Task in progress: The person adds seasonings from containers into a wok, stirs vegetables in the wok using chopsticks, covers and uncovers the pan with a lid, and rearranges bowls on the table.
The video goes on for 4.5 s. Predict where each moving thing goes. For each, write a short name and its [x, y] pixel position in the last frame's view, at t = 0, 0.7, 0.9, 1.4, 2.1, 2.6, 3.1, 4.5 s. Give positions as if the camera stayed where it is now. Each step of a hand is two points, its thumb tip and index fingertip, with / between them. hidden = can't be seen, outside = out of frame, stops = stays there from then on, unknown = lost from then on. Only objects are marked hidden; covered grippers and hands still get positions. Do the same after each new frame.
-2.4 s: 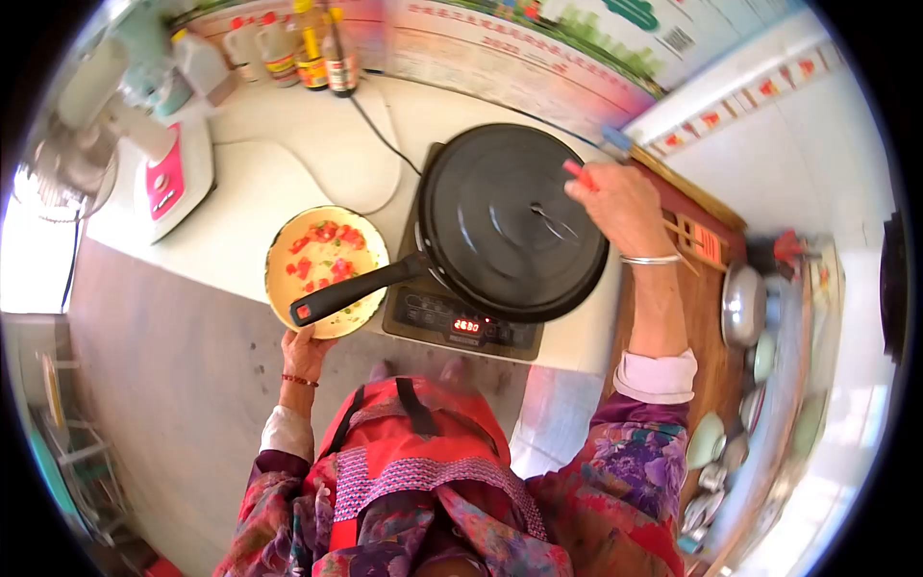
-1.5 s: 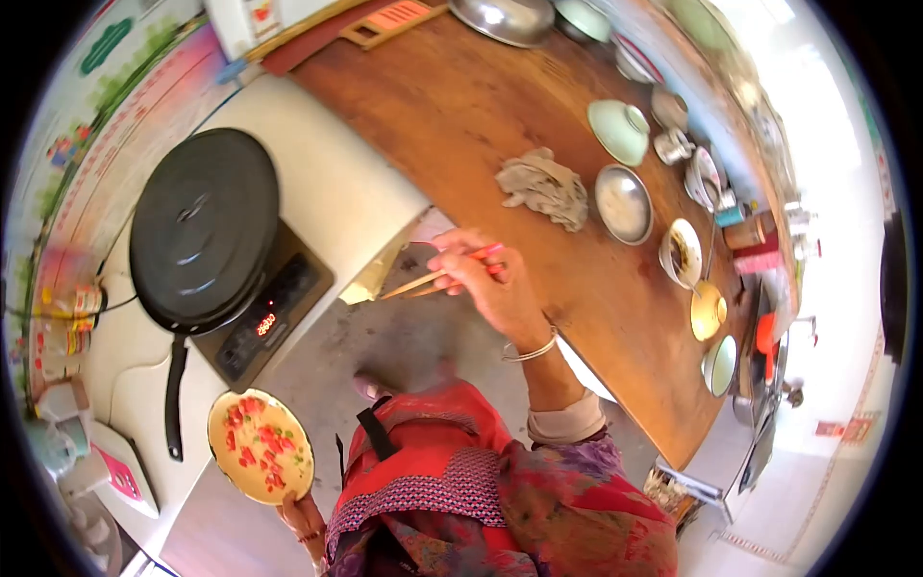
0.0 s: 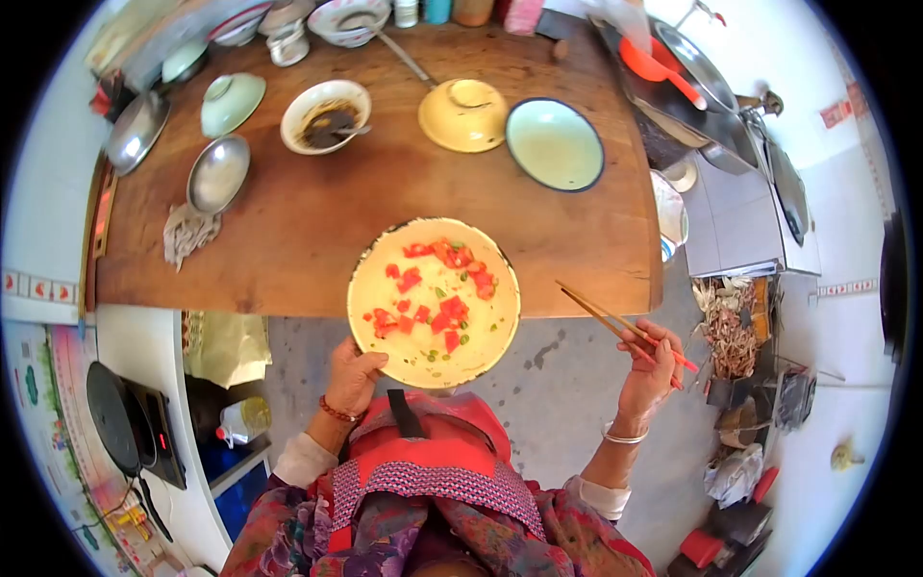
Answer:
yellow enamel bowl of chopped tomatoes: [434, 303] [409, 303] [412, 307] [460, 254] [449, 261] stops
pair of red-ended wooden chopsticks: [625, 329] [519, 440] [503, 444] [572, 334] outside outside hidden [263, 313]
glass jar of white seasoning: hidden outside outside outside outside outside outside [270, 308]
red jar lid: hidden outside outside outside outside hidden hidden [251, 293]
left hand: [383, 355]/[380, 330] [364, 326]/[376, 312] [370, 328]/[378, 318] [407, 271]/[408, 272] [320, 289]/[314, 263] [318, 286]/[316, 262] [327, 290]/[325, 265] [236, 308]/[269, 308]
right hand: [667, 341]/[653, 325] [547, 472]/[546, 448] [525, 469]/[525, 448] [597, 343]/[590, 330] outside outside outside [255, 313]/[250, 288]

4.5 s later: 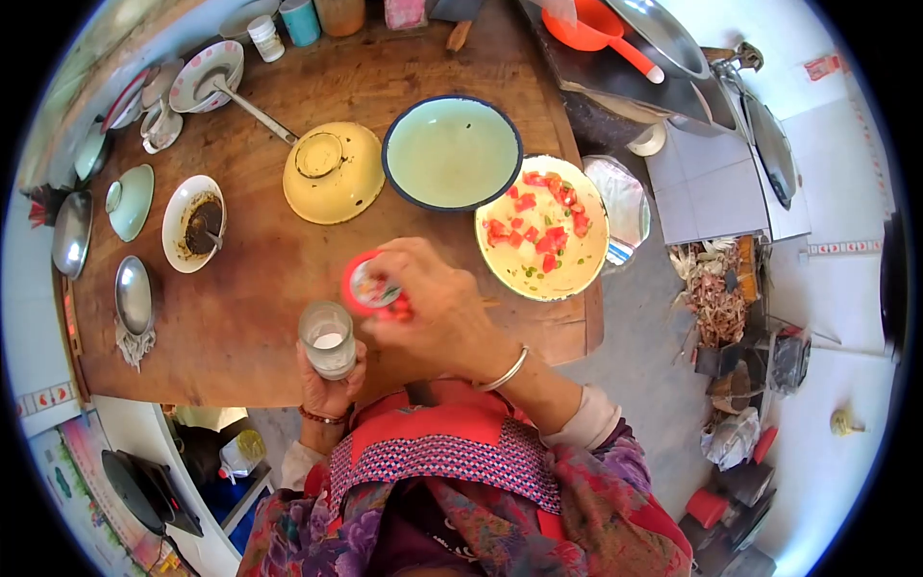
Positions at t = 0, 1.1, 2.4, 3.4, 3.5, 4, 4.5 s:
pair of red-ended wooden chopsticks: [399, 307] [554, 321] [485, 295] [444, 254] [431, 255] [589, 316] [503, 344]
glass jar of white seasoning: [327, 339] [338, 331] [316, 340] [298, 337] [297, 336] [359, 308] [403, 310]
red jar lid: [374, 283] [414, 310] stops
left hand: [292, 342]/[343, 331] [301, 348]/[346, 322] [299, 359]/[340, 331] [287, 368]/[319, 318] [284, 365]/[317, 319] [285, 319]/[328, 296] [321, 316]/[365, 291]
right hand: [377, 316]/[378, 270] [535, 298]/[535, 294] [507, 334]/[511, 322] [434, 254]/[447, 248] [430, 254]/[441, 247] [725, 329]/[708, 292] [531, 337]/[514, 311]

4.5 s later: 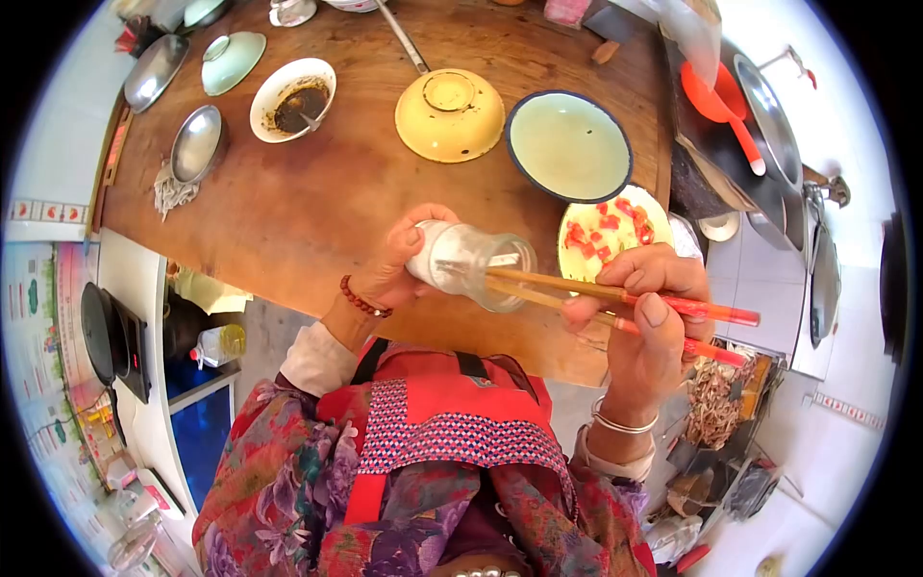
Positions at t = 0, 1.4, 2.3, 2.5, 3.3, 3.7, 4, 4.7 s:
pair of red-ended wooden chopsticks: [617, 306] [629, 302] [679, 262] [662, 277] [687, 314] [701, 318] [673, 291] [691, 289]
glass jar of white seasoning: [470, 264] [486, 260] [450, 268] [448, 271] [451, 278] [446, 280] [446, 285] [441, 290]
left hand: [413, 224]/[457, 225] [441, 231]/[471, 228] [407, 238]/[440, 240] [408, 240]/[439, 241] [410, 250]/[445, 245] [404, 250]/[441, 248] [404, 254]/[441, 253] [399, 264]/[436, 260]
right hand: [649, 306]/[635, 282] [712, 317]/[692, 303] [688, 262]/[688, 255] [663, 279]/[664, 272] [689, 314]/[689, 306] [716, 318]/[713, 308] [689, 298]/[685, 288] [700, 286]/[695, 276]

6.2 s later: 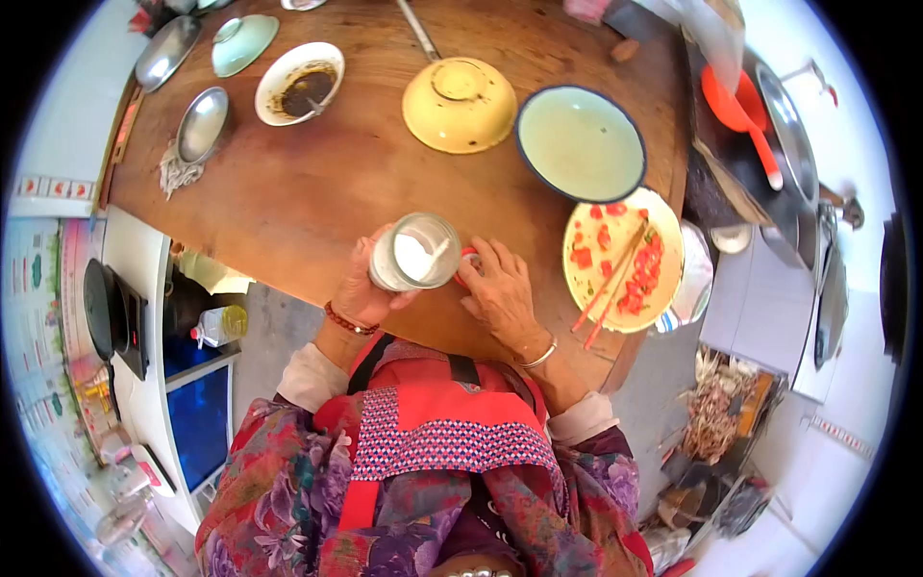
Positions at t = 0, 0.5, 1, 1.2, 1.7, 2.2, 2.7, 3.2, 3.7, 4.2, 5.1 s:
yellow enamel bowl of chopped tomatoes: [623, 260] [623, 260] [623, 260] [623, 260] [623, 260] [623, 260] [623, 260] [623, 260] [623, 260] [626, 255] [606, 302]
pair of red-ended wooden chopsticks: [613, 278] [613, 278] [613, 278] [613, 278] [613, 278] [613, 278] [613, 278] [613, 278] [613, 278] [616, 278] [671, 324]
glass jar of white seasoning: [415, 252] [395, 240] [384, 208] [376, 189] [447, 106] outside stops
red jar lid: [469, 267] [420, 225] [414, 181] [419, 141] [481, 49] hidden hidden hidden hidden hidden hidden
left hand: [348, 231]/[412, 231] [359, 219]/[403, 221] [364, 200]/[386, 195] [381, 203]/[349, 177] [359, 113]/[428, 98] [473, 227]/[477, 191] [474, 222]/[478, 191] [473, 223]/[476, 192] [484, 232]/[487, 204] [572, 271]/[562, 273] [560, 333]/[565, 314]
right hand: [475, 287]/[467, 262] [421, 262]/[420, 195] [415, 198]/[418, 143] [426, 161]/[430, 112] [406, 156]/[458, 78] outside outside [720, 10]/[725, 6] [712, 279]/[721, 264] [608, 327]/[607, 305] [670, 318]/[680, 311]

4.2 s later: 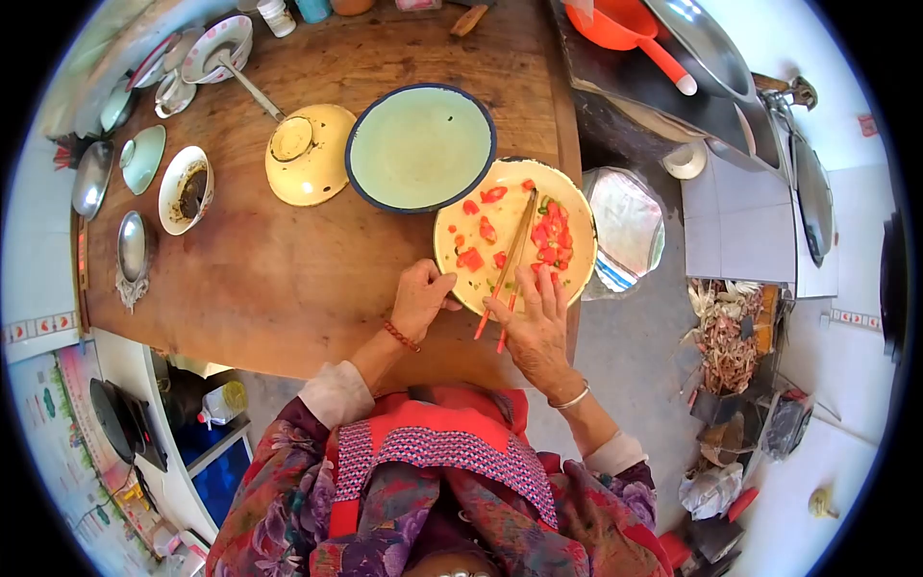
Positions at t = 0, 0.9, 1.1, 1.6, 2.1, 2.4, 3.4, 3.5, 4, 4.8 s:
yellow enamel bowl of chopped tomatoes: [515, 238] [500, 297] [477, 319] [267, 387] [175, 404] [161, 395] [139, 468] stops
pair of red-ended wooden chopsticks: [509, 267] [569, 305] [548, 318] [268, 388] [158, 370] [140, 390] [131, 461] [126, 452] [79, 393] [59, 375]
black wok lid: [110, 420] [110, 420] [110, 420] [110, 420] [110, 420] [110, 420] [110, 420] [110, 420] [110, 420] [80, 372]
left hand: [455, 276]/[448, 282] [453, 345]/[459, 323] [428, 369]/[434, 336] [264, 446]/[256, 417] [185, 452]/[180, 433] [170, 442]/[168, 424] [158, 498]/[153, 489] [157, 500]/[152, 492] [147, 499]/[145, 493] [152, 492]/[152, 491]
right hand: [510, 323]/[495, 302] [552, 303]/[558, 294] [540, 329]/[539, 320] [243, 432]/[237, 414] [130, 396]/[131, 382] [120, 400]/[118, 397] [110, 466]/[111, 464] [108, 460]/[109, 458] [78, 406]/[75, 407] [59, 382]/[57, 374]

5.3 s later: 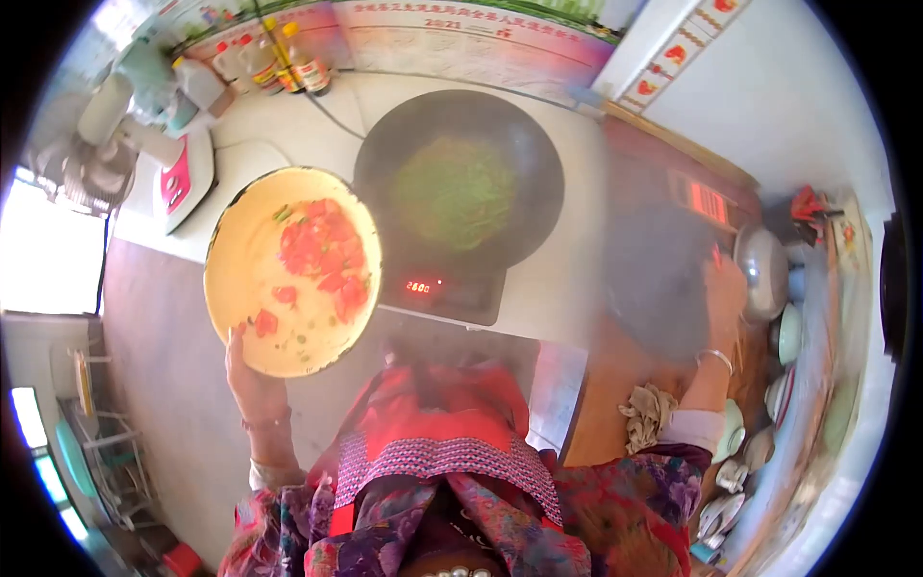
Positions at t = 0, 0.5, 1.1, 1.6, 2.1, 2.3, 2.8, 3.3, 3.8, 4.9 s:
yellow enamel bowl of chopped tomatoes: [293, 271] [289, 279] [290, 275] [283, 279] [256, 283] [264, 283] [323, 267] [346, 265] [349, 255] [368, 245]
pair of red-ended wooden chopsticks: [717, 260] [637, 272] [493, 292] [581, 202] [533, 259] [575, 247] [519, 229] [537, 174] [546, 258] [554, 186]
black wok lid: [663, 281] [664, 314] stops
left hand: [235, 334]/[248, 312] [241, 345]/[250, 321] [242, 336]/[246, 313] [247, 340]/[247, 319] [246, 336]/[238, 322] [250, 331]/[245, 318] [301, 310]/[301, 296] [315, 297]/[322, 287] [317, 282]/[329, 274] [338, 283]/[341, 266]
right hand: [708, 264]/[714, 264] [712, 314]/[713, 315] [500, 297]/[498, 288] [590, 195]/[586, 194] [544, 259]/[543, 257] [593, 241]/[588, 239] [530, 218]/[525, 217] [545, 164]/[544, 166] [554, 254]/[555, 255] [567, 174]/[562, 176]

